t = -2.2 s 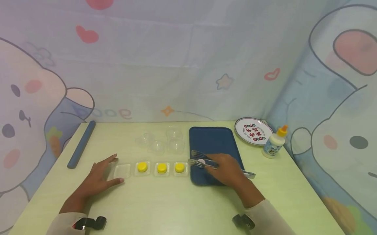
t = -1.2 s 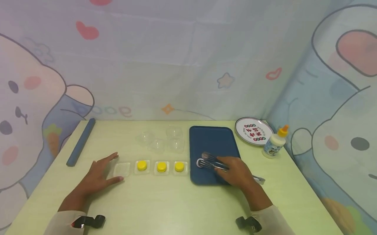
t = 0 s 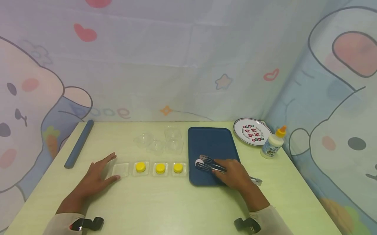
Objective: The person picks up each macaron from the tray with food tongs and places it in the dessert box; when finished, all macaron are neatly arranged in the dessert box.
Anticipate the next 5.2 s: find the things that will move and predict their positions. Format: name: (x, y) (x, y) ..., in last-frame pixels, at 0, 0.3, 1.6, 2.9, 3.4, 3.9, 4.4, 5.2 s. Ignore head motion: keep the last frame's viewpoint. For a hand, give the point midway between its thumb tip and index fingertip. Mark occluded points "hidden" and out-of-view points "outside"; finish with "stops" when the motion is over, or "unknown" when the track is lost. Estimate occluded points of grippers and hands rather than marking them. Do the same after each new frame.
metal food tongs: (226, 170) (226, 170) (213, 163) (168, 162) (155, 162) (147, 162) (144, 163) (144, 161)
pink macaron: (200, 163) (200, 163) (185, 153) (140, 158) (127, 161) (119, 163) (117, 165) (119, 168)
right hand: (211, 163) (211, 163) (196, 154) (156, 157) (144, 158) (136, 160) stops

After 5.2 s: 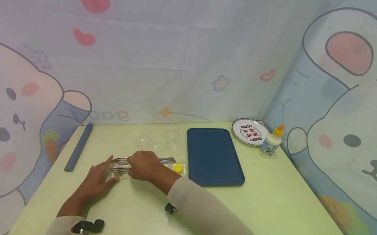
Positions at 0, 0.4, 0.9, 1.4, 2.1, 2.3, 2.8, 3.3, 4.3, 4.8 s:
metal food tongs: (143, 163) (150, 163) (169, 160) (188, 162) (220, 161) (230, 161) (244, 161) (258, 162) (267, 164) (267, 165)
right hand: (135, 165) (139, 163) (156, 155) (173, 155) (205, 154) (213, 153) (228, 152) (240, 153) (250, 154) (249, 155)

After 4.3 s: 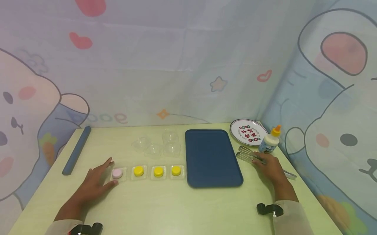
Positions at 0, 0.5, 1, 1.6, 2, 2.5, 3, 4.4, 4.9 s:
left hand: (118, 166) (119, 165) (128, 156) (146, 151) (155, 147) (162, 144) (165, 146) (166, 145) (167, 143)
right hand: (248, 155) (248, 155) (231, 149) (207, 147) (195, 146) (184, 145) (178, 147) (178, 146) (181, 142)

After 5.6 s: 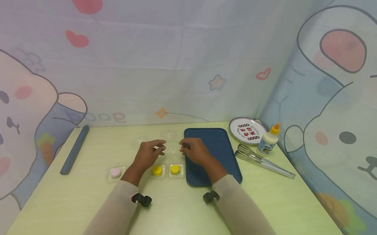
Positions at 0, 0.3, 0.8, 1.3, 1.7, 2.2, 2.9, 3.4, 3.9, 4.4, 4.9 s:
clear plastic dome lid: (173, 146) (174, 148) (173, 150) (174, 156) (175, 163) (177, 166) stops
left hand: (166, 144) (167, 146) (168, 148) (168, 155) (170, 161) (172, 165) (172, 165) (172, 166) (172, 166) (172, 165) (164, 158)
right hand: (179, 146) (180, 145) (179, 146) (179, 154) (180, 160) (181, 164) (181, 165) (181, 165) (181, 165) (181, 164) (178, 161)

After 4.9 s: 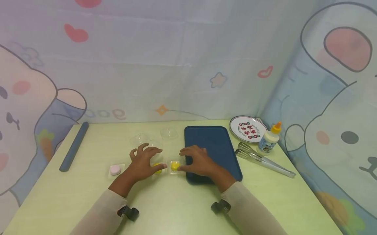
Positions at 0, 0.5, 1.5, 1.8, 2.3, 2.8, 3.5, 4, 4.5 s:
left hand: (164, 155) (155, 149) (150, 146) (149, 146) (150, 147) (152, 146) stops
right hand: (178, 159) (172, 154) (162, 146) (161, 145) (161, 144) (162, 143) stops

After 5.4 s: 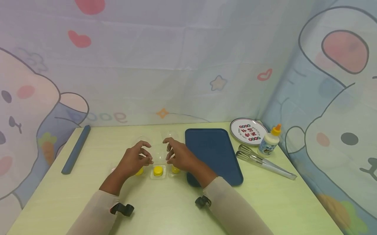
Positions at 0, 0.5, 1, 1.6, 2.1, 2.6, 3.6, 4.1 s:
clear plastic dome lid: (158, 153) (159, 154) (157, 152) (156, 156) (157, 161) (157, 167) stops
left hand: (152, 150) (151, 149) (152, 152) (151, 157) (152, 160) (153, 164) stops
right hand: (165, 150) (165, 147) (164, 147) (163, 154) (162, 159) (162, 163) stops

